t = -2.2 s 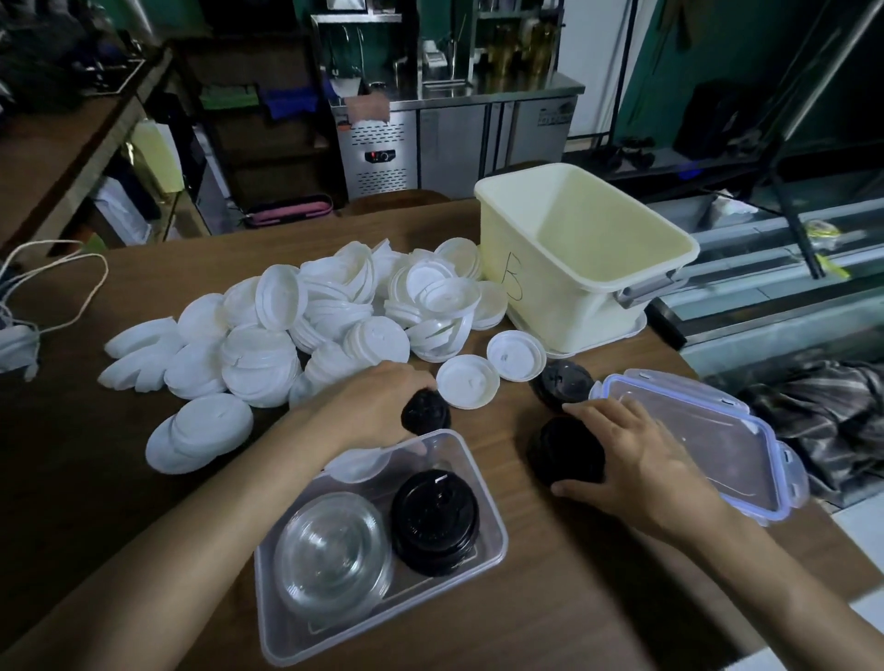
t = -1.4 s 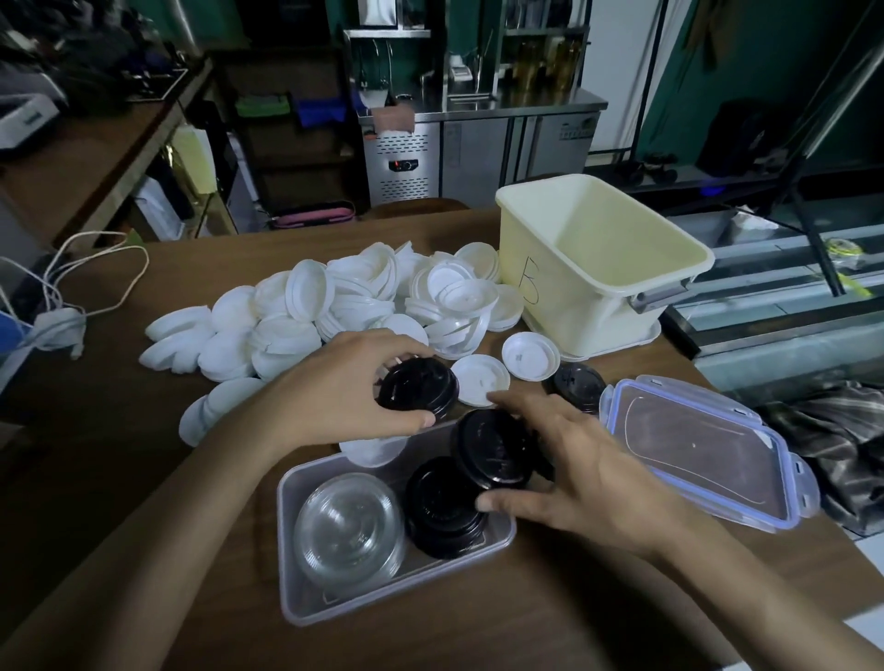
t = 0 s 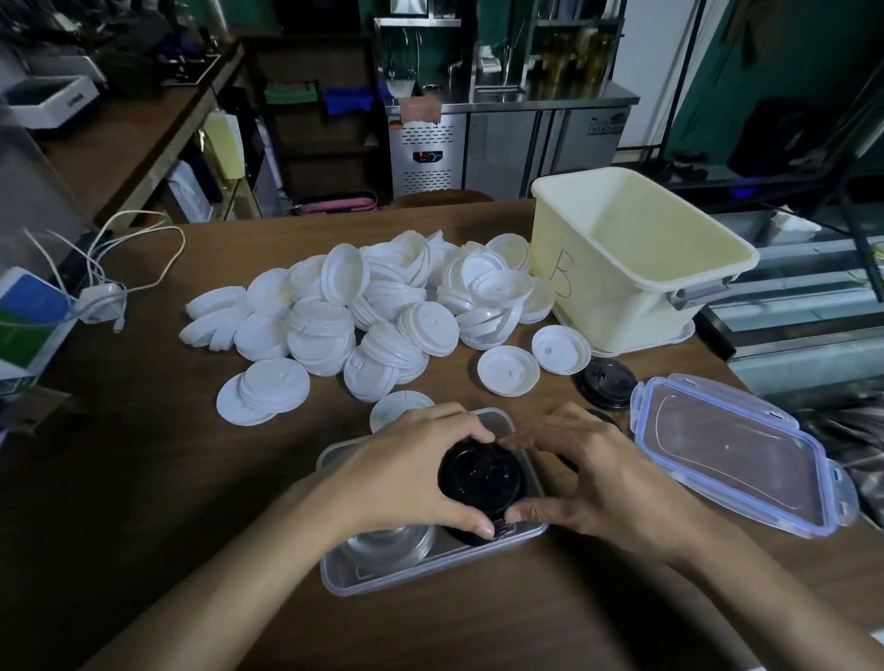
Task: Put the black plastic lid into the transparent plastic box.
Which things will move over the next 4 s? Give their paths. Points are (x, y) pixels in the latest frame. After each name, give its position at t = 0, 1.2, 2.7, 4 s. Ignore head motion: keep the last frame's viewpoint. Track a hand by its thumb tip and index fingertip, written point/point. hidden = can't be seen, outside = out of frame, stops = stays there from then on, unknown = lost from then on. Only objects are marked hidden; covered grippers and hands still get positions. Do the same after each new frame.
black plastic lid: (605, 382) (605, 382) (607, 379) (468, 453)
black plastic lid: hidden (595, 439) (641, 438) (493, 496)
left hand: (496, 531)/(499, 437) (510, 522)/(507, 441) (598, 404)/(603, 367) (483, 494)/(485, 408)
right hand: (506, 519)/(497, 442) (556, 464)/(550, 412) (622, 474)/(630, 411) (490, 551)/(499, 385)

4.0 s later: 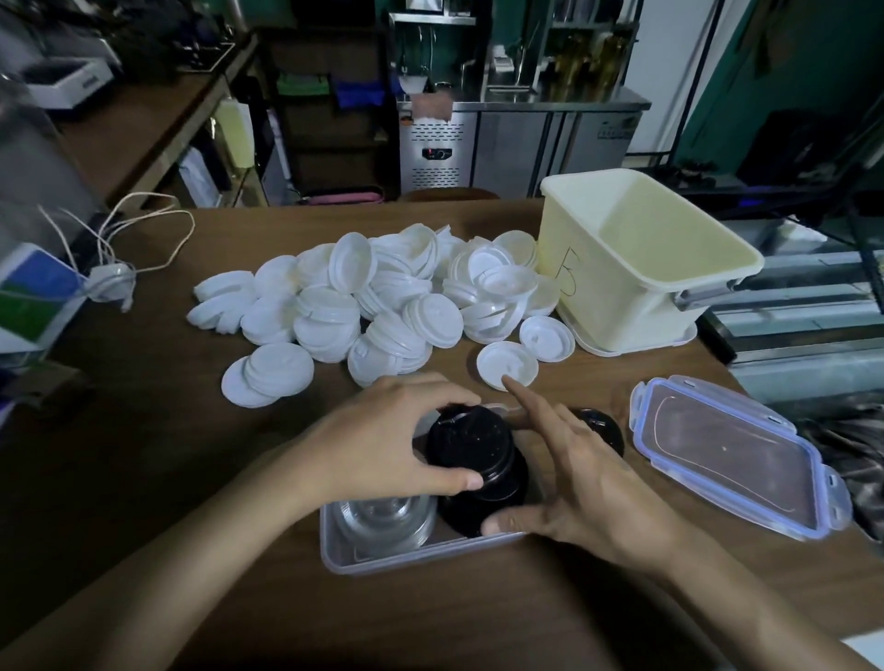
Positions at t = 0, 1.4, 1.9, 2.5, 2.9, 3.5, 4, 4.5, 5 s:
black plastic lid: (470, 440) (481, 466) (487, 464) (487, 464) hidden hidden hidden hidden hidden
black plastic lid: (595, 433) (595, 433) (595, 433) (581, 422) (505, 449) (489, 457) (485, 462) (482, 470) outside
left hand: (483, 480)/(488, 398) (491, 517)/(488, 426) (498, 489)/(500, 411) (489, 475)/(493, 420) (473, 462)/(474, 402) (469, 476)/(480, 419) (481, 502)/(475, 431) (476, 502)/(468, 433) (482, 496)/(474, 409)
right hand: (487, 536)/(502, 376) (504, 507)/(500, 444) (573, 450)/(576, 394) (560, 458)/(565, 393) (494, 502)/(489, 405) (500, 513)/(486, 410) (493, 508)/(487, 423) (500, 521)/(487, 435) (498, 513)/(490, 411)

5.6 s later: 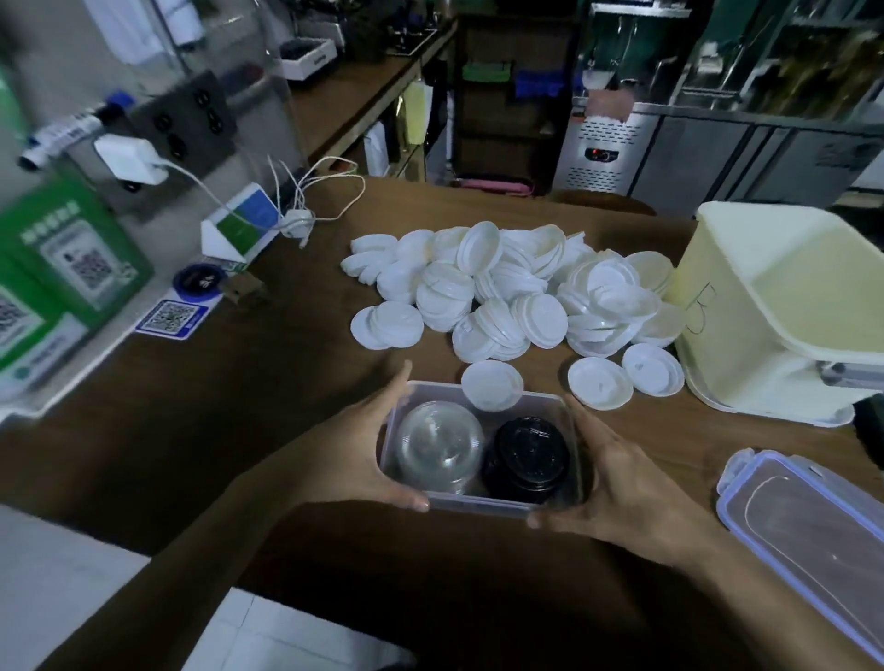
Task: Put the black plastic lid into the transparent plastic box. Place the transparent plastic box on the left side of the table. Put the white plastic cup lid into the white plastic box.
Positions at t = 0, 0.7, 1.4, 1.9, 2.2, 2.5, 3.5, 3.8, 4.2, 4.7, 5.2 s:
transparent plastic box: (481, 450) (294, 410) (196, 370) (210, 367) (192, 366) (172, 356) stops
large white plastic box: (785, 307) (785, 307) (785, 307) (785, 307) (785, 307) (785, 307) (785, 307) (785, 307) (785, 307) (788, 310) (813, 301)
left hand: (431, 511)/(414, 358) (213, 468)/(182, 366) (105, 418)/(37, 359) (119, 423)/(61, 377) (165, 429)/(64, 375) (299, 423)/(240, 356) (464, 425)/(469, 348) (508, 390)/(520, 326) (669, 275)/(675, 244) (764, 210)/(755, 194) (748, 178)/(752, 184)
right hand: (531, 532)/(535, 392) (312, 450)/(304, 335) (208, 355)/(191, 299) (225, 347)/(237, 303) (265, 368)/(275, 313) (363, 386)/(358, 331) (502, 412)/(522, 366) (548, 388)/(571, 347) (719, 327)/(766, 284) (851, 334)/outside outside

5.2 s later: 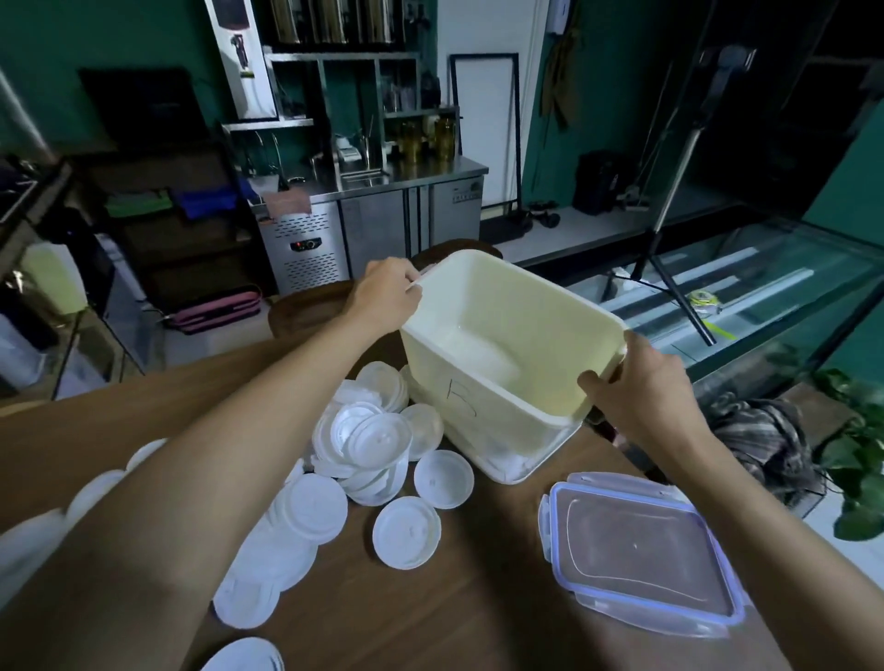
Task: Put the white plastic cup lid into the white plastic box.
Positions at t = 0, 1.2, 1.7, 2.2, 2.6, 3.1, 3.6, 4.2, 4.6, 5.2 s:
large white plastic box: (508, 357) outside outside outside outside stops
stack of white cup lids: (172, 558) (172, 558) (172, 558) (172, 558) (172, 558) (172, 558) (177, 554) (144, 572) (74, 635) outside
stack of white cup lids: (269, 550) (269, 550) (269, 550) (269, 550) (269, 550) (269, 550) (269, 550) (269, 550) (262, 548) (225, 558)
right hand: (586, 374)/(614, 356) (497, 663)/(447, 615) outside/(456, 666) outside/(453, 638) (324, 585)/(330, 555) (262, 563)/(268, 522) (258, 563)/(262, 528) (269, 570)/(242, 511) (270, 577)/(220, 527) (212, 632)/(169, 534)

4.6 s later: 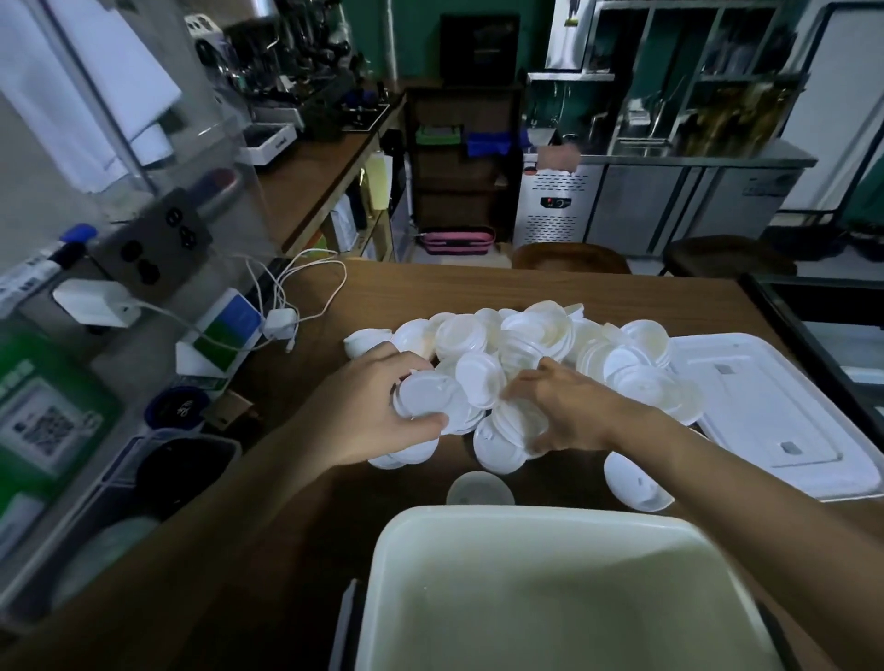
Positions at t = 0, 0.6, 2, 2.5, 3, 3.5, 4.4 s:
stack of white cup lids: (428, 401) (467, 450) (481, 631) (473, 647) (464, 623) stops
stack of white cup lids: (519, 421) (538, 404) (563, 639) (558, 642) (559, 633) stops
stack of white cup lids: hidden hidden (511, 438) (511, 438) (511, 438) (510, 426) (525, 415)
stack of white cup lids: hidden hidden (582, 468) (582, 468) (582, 468) (572, 445) (586, 432)
left hand: (443, 420)/(437, 373) (480, 484)/(472, 411) (467, 662)/(469, 599) outside/(479, 622) (535, 587)/(540, 536) (509, 437)/(520, 406) (529, 436)/(518, 412)
right hand: (527, 443)/(500, 389) (528, 444)/(519, 365) outside/(541, 580) outside/(552, 645) (576, 563)/(545, 496) (587, 472)/(567, 411) (581, 461)/(585, 394)

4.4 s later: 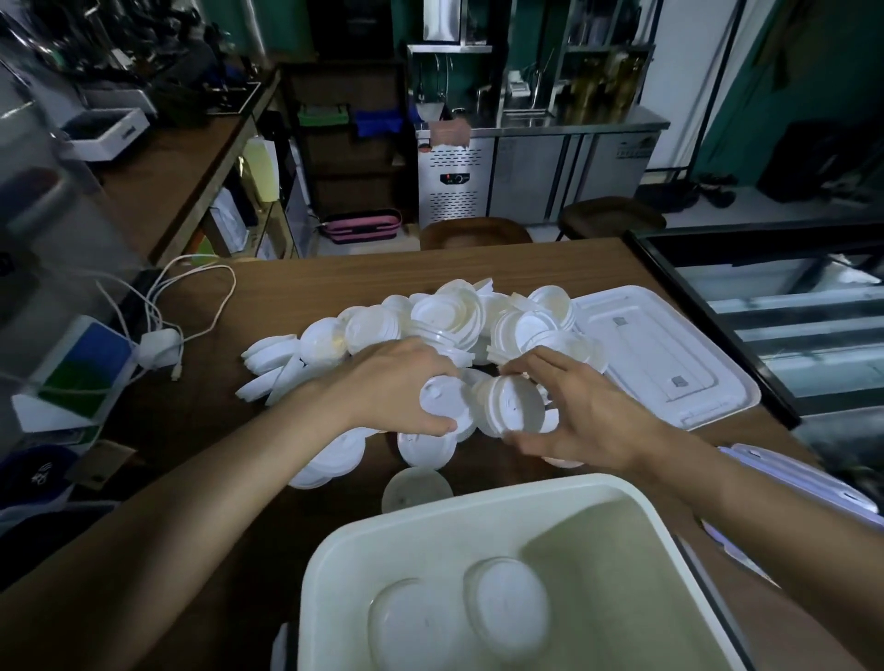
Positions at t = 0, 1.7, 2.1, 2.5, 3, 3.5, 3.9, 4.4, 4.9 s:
stack of white cup lids: (447, 403) hidden outside stops
stack of white cup lids: (508, 407) outside outside stops
stack of white cup lids: (395, 399) (395, 399) (395, 399) (398, 394) (400, 389) (387, 369) (358, 368) (397, 455) (445, 642)
stack of white cup lids: (427, 445) (427, 445) (427, 445) (427, 445) (427, 445) (420, 440) (423, 425) (495, 460) (530, 611)
right hand: (506, 438)/(501, 370) outside/(567, 640) outside/(546, 588) (491, 501)/(492, 468) (455, 445)/(438, 391) (441, 464)/(406, 406) (441, 452)/(405, 390) (495, 520)/(483, 409) (533, 670)/(506, 549)

